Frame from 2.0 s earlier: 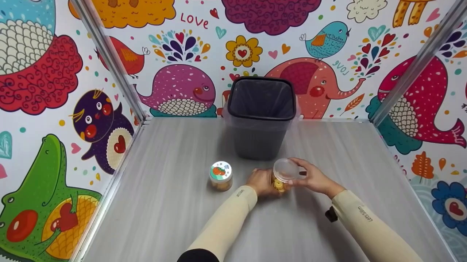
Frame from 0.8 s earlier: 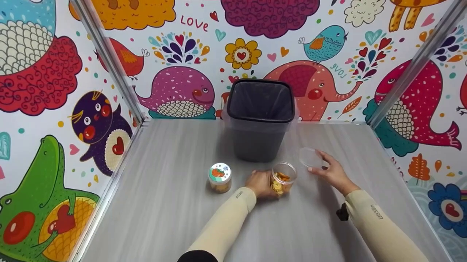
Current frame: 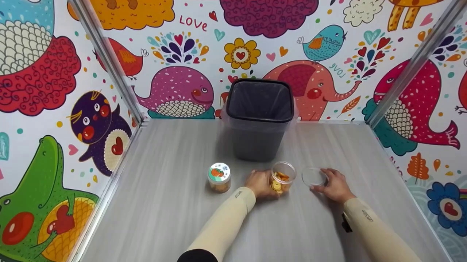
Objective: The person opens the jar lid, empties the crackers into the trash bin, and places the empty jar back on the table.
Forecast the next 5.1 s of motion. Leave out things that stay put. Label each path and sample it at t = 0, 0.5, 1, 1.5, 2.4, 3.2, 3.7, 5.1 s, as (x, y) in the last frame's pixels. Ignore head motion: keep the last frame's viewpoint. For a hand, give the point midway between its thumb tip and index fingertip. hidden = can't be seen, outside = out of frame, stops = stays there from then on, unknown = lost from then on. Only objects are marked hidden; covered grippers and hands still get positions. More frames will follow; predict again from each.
clear plastic cracker jar: (282, 178) (282, 178) (281, 178) (282, 178) (282, 178) (282, 178) (282, 178) (249, 152)
left hand: (276, 191) (276, 191) (276, 191) (276, 191) (276, 192) (276, 191) (277, 190) (252, 164)
right hand: (317, 182) (317, 184) (318, 184) (317, 184) (308, 136) (284, 115) unknown

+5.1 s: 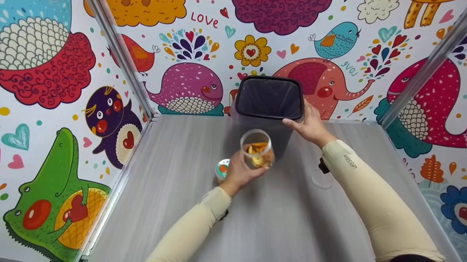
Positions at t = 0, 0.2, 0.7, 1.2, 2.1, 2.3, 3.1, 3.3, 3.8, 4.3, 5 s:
clear plastic cracker jar: (257, 149) (241, 135) (228, 102) (239, 93) (251, 87) (252, 90) (255, 93) (256, 93) stops
left hand: (259, 161) (244, 146) (227, 115) (228, 102) (238, 88) (238, 88) (243, 84) (244, 85) (246, 83) (247, 83) (253, 82)

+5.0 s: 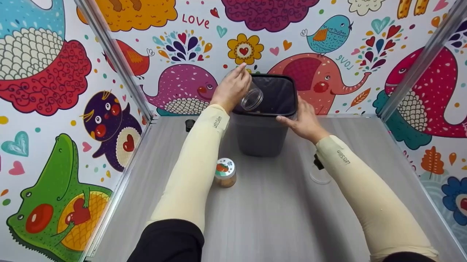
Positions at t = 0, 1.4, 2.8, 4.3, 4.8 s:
clear plastic cracker jar: (250, 95) (242, 87) (248, 135) (292, 178) (288, 178)
left hand: (244, 80) (227, 91) (251, 141) (286, 187) (285, 188)

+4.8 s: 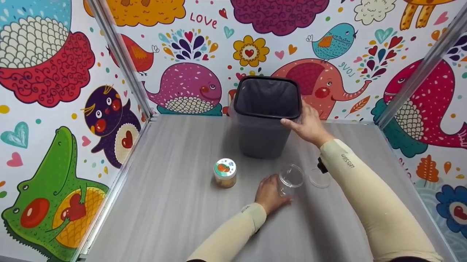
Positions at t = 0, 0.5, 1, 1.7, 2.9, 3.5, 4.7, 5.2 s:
left hand: (285, 191) (279, 193) (246, 187) (214, 180) (224, 180) (226, 180) unknown

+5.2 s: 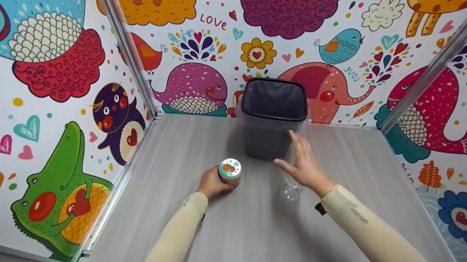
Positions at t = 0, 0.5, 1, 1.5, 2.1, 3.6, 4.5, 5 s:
right hand: (282, 149) (247, 168) (237, 173) stops

